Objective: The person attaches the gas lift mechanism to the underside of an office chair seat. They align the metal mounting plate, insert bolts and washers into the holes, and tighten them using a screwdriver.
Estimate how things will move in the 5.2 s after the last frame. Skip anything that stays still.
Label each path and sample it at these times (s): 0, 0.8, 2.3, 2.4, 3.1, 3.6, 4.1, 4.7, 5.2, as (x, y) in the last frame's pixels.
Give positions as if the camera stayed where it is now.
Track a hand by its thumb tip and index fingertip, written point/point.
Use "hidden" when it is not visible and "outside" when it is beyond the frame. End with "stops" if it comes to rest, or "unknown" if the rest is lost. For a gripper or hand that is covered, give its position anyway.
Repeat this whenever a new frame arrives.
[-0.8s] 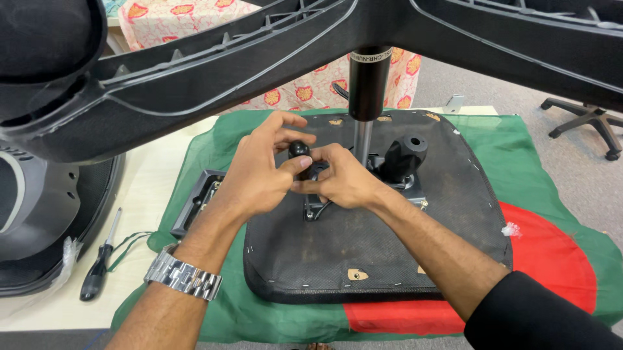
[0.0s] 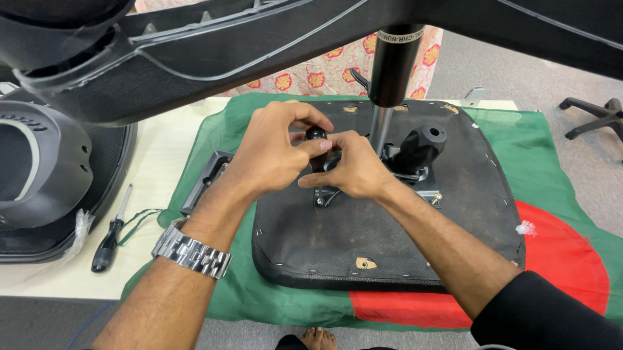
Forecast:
black-handled screwdriver: (317, 156) (330, 153) (336, 165) (335, 155) (326, 150) (322, 142) (332, 151) (325, 150) (316, 144)
left hand: (328, 144)/(326, 128) (338, 141)/(340, 131) (319, 261)/(288, 205) stops
right hand: (305, 184)/(313, 164) (319, 173)/(320, 124) (325, 147)/(368, 146) (330, 159)/(343, 137) (329, 161)/(319, 137) (304, 148)/(326, 126) (320, 148)/(359, 135) (310, 160)/(340, 141) (310, 158)/(309, 127)

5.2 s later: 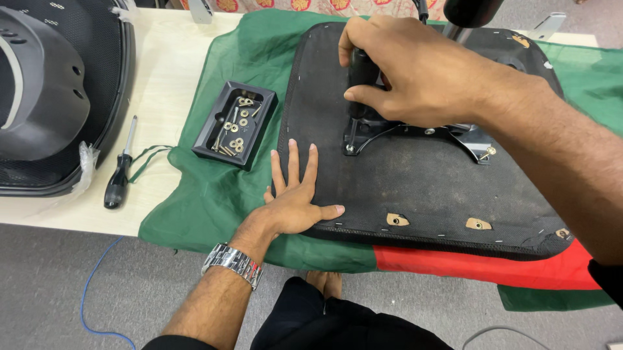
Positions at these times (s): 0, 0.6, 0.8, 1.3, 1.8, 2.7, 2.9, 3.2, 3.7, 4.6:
black-handled screwdriver: (361, 84) (373, 85) (374, 81) (375, 83) (378, 88) (379, 89) (381, 92) (375, 82) stops
right hand: (353, 101)/(354, 59) (354, 90)/(413, 75) (366, 91)/(411, 75) (365, 93)/(383, 57) (369, 81)/(401, 66) (378, 84)/(394, 71) (366, 75)/(398, 65) (375, 88)/(377, 66) (358, 85)/(412, 72) (373, 101)/(361, 58)

